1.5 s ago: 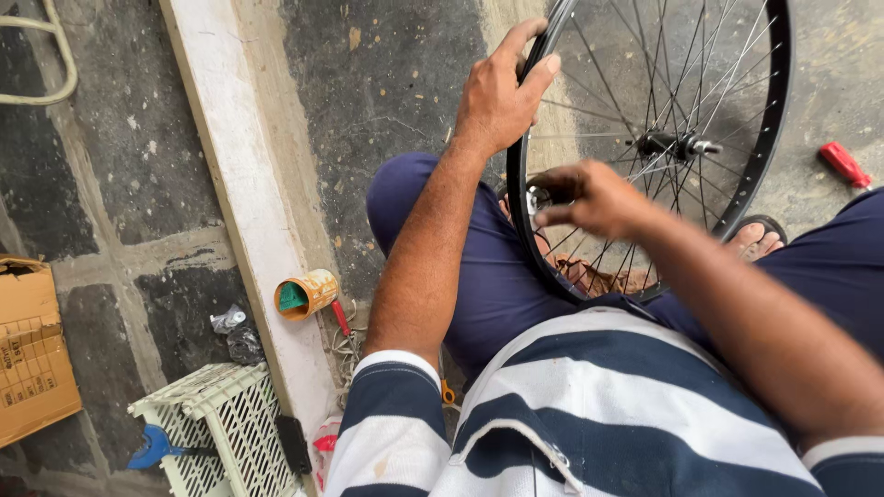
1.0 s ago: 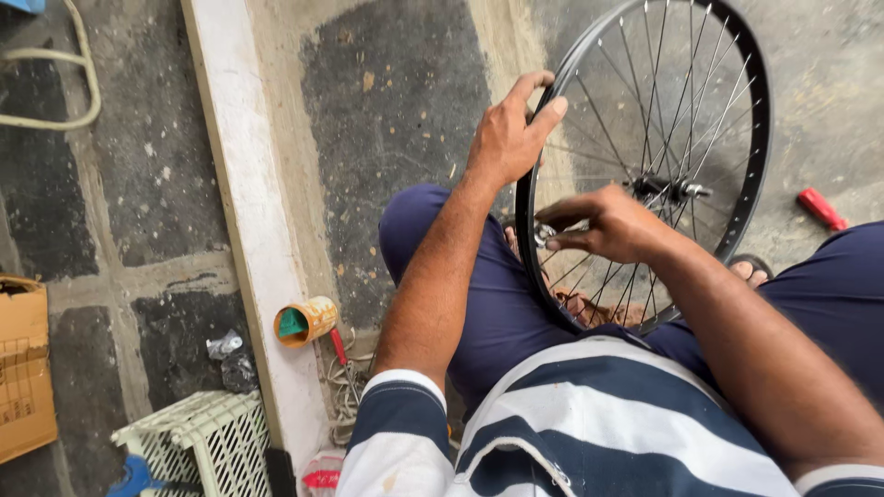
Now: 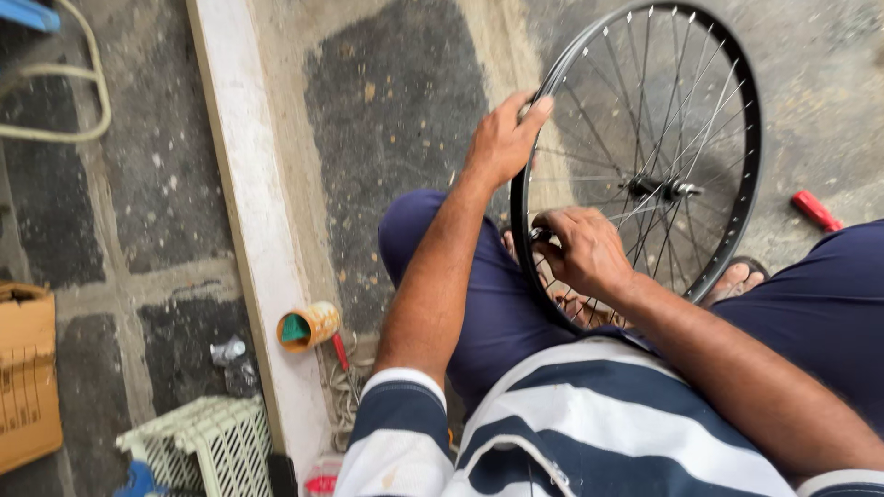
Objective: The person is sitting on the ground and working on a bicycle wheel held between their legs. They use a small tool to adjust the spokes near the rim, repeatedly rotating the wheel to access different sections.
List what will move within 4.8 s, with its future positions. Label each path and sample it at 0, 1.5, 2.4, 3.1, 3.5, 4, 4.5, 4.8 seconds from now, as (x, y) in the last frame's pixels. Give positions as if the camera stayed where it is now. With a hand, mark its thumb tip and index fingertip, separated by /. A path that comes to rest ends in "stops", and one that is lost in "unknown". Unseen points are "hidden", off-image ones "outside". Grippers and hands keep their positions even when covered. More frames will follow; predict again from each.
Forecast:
left hand: (553, 99)/(534, 90) (555, 130)/(525, 144) (556, 127)/(534, 134) (560, 128)/(536, 136) (559, 132)/(535, 141) (585, 86)/(562, 61) (541, 148)/(520, 103) (541, 138)/(527, 112)
right hand: (537, 247)/(542, 224) (543, 234)/(555, 221) (536, 239)/(546, 209) (546, 249)/(550, 226) (544, 251)/(542, 230) (536, 238)/(535, 217) (544, 234)/(544, 217) (550, 225)/(541, 216)

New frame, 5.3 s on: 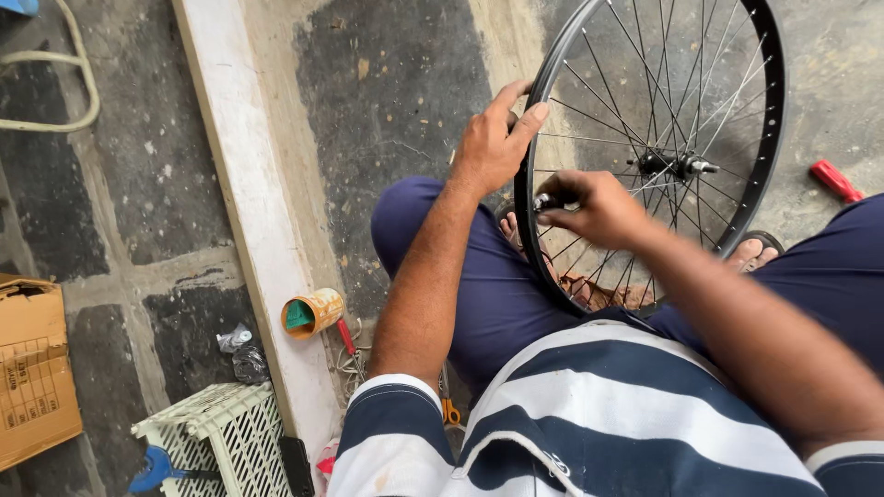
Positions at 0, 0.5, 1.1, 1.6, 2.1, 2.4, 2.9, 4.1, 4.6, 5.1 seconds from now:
small round metal spoke wrench: (543, 202) (545, 212) (548, 222) (538, 185) (545, 186) (541, 198) (542, 195) (546, 206) (551, 202) (556, 198)
left hand: (544, 108)/(530, 83) (550, 105)/(533, 80) (562, 83)/(554, 43) (541, 96)/(533, 72) (547, 98)/(538, 76) (546, 102)/(540, 83) (552, 103)/(543, 83) (558, 104)/(548, 81) stops
right hand: (539, 220)/(540, 198) (548, 224)/(544, 195) (544, 226)/(549, 216) (539, 176)/(536, 169) (546, 209)/(538, 170) (546, 209)/(547, 194) (544, 214)/(540, 180) (555, 214)/(553, 197) (529, 200)/(543, 190) (551, 224)/(550, 197)

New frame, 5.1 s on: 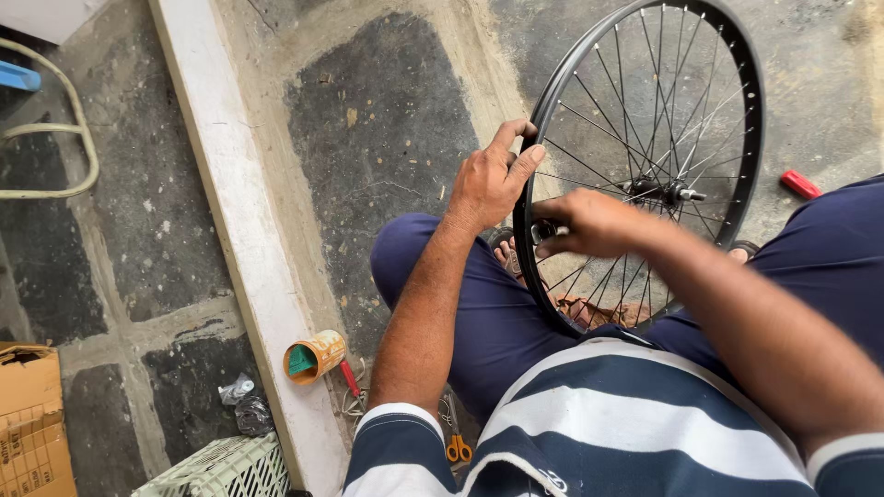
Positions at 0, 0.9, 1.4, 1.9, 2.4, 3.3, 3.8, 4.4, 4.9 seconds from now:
black spoked bicycle wheel: (646, 182) (644, 182) (641, 190) (638, 177) (631, 179) (626, 185) (631, 188) stops
small round metal spoke wrench: (547, 231) (543, 225) (536, 231) (527, 226) (527, 235) (530, 234) (533, 238) stops
left hand: (542, 147)/(531, 126) (544, 144)/(533, 124) (562, 103)/(558, 56) (527, 164)/(508, 126) (523, 163)/(508, 126) (524, 161)/(508, 127) stops
right hand: (545, 255)/(541, 230) (547, 251)/(548, 225) (543, 235)/(539, 226) (529, 228)/(527, 220) (530, 257)/(535, 237) (537, 233)/(533, 229) (536, 231)/(531, 227) (535, 256)/(525, 223) (541, 256)/(540, 245)

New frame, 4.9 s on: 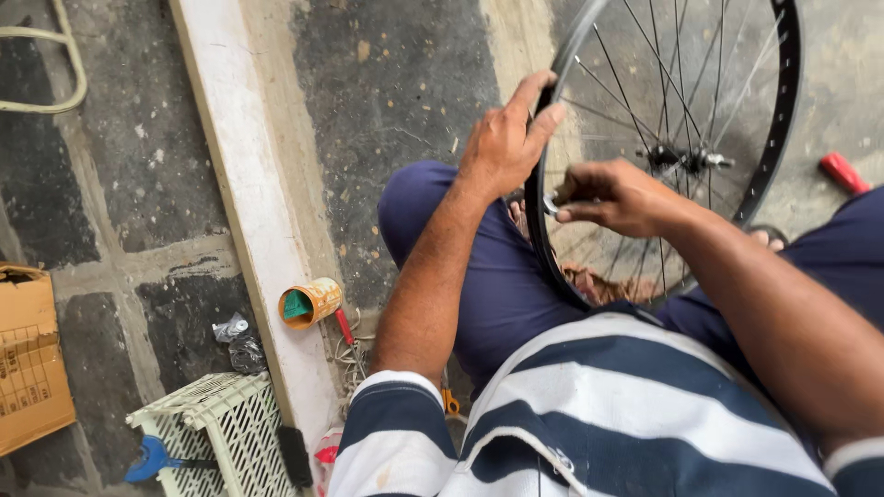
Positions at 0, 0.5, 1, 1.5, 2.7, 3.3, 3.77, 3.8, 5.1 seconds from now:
black spoked bicycle wheel: (670, 153) (672, 149) (671, 149) (671, 144) (679, 138) (681, 147) (685, 138) (686, 138) (663, 144)
small round metal spoke wrench: (552, 203) (551, 207) (555, 201) (555, 201) (567, 199) (560, 206) (571, 199) (571, 200) (591, 168)
left hand: (558, 105)/(546, 73) (561, 105)/(548, 71) (562, 104)/(553, 73) (564, 104)/(553, 68) (584, 95)/(571, 65) (573, 102)/(559, 68) (585, 99)/(575, 61) (586, 98)/(576, 61) (562, 110)/(550, 43)
right hand: (560, 216)/(560, 204) (557, 218)/(546, 193) (566, 218)/(561, 192) (554, 222)/(561, 205) (567, 213)/(552, 186) (562, 221)/(576, 205) (569, 217)/(553, 200) (568, 217)/(552, 200) (588, 168)/(591, 157)

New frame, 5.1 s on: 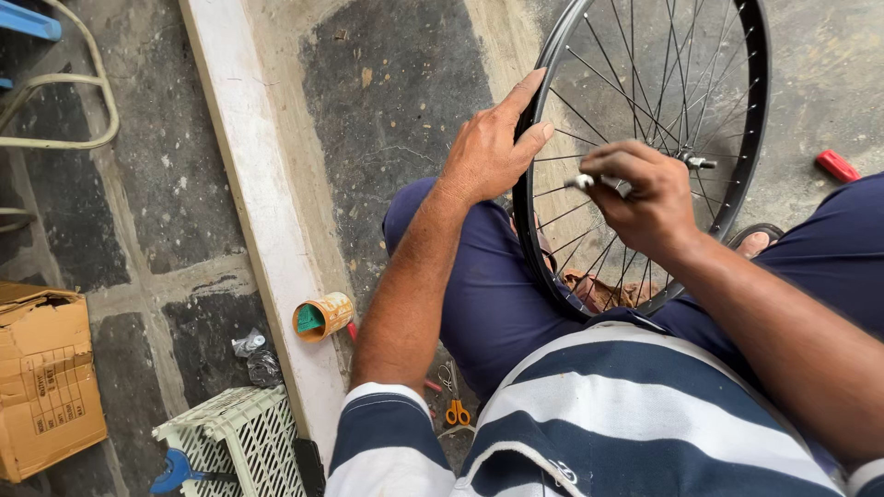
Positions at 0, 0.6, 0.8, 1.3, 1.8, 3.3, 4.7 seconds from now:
small round metal spoke wrench: (581, 181) (548, 196) (548, 203) (547, 197) (546, 196) (549, 196) (554, 202)
left hand: (550, 128)/(536, 67) (554, 125)/(543, 67) (557, 120)/(547, 64) (553, 122)/(542, 69) (554, 121)/(543, 67) (558, 108)/(546, 65) (561, 100)/(555, 70)
right hand: (579, 182)/(580, 171) (557, 205)/(554, 195) (542, 217)/(544, 187) (553, 206)/(547, 192) (550, 213)/(543, 179) (549, 217)/(541, 188) (558, 216)/(538, 182)

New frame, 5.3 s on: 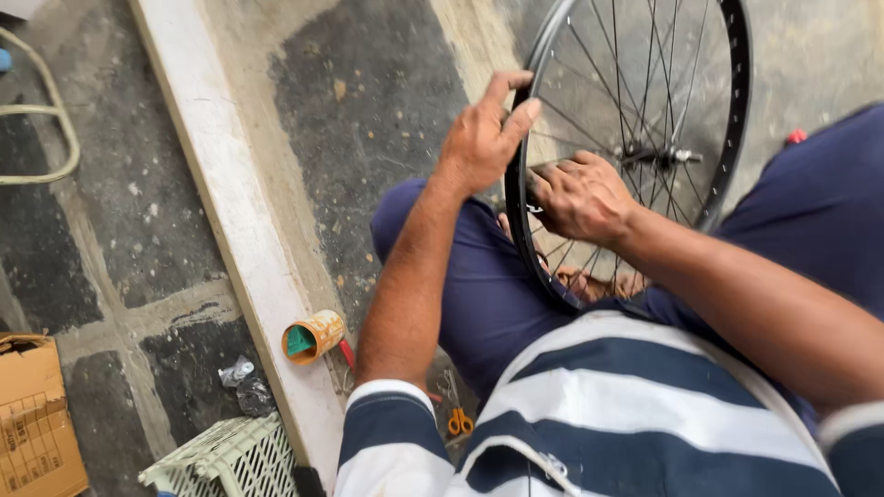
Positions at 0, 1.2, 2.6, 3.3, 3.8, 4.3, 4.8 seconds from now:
small round metal spoke wrench: (535, 208) (539, 196) (538, 200) (542, 174) (524, 193) (518, 198) hidden
left hand: (531, 108)/(522, 83) (538, 110)/(529, 80) (535, 112)/(526, 80) (518, 102)/(507, 60) (513, 99)/(509, 76) (516, 101)/(508, 78) (523, 103)/(515, 79)
right hand: (541, 201)/(535, 179) (538, 222)/(542, 185) (534, 215)/(543, 193) (547, 190)/(551, 172) (537, 202)/(532, 192) (522, 218)/(509, 180) (518, 208)/(522, 202)

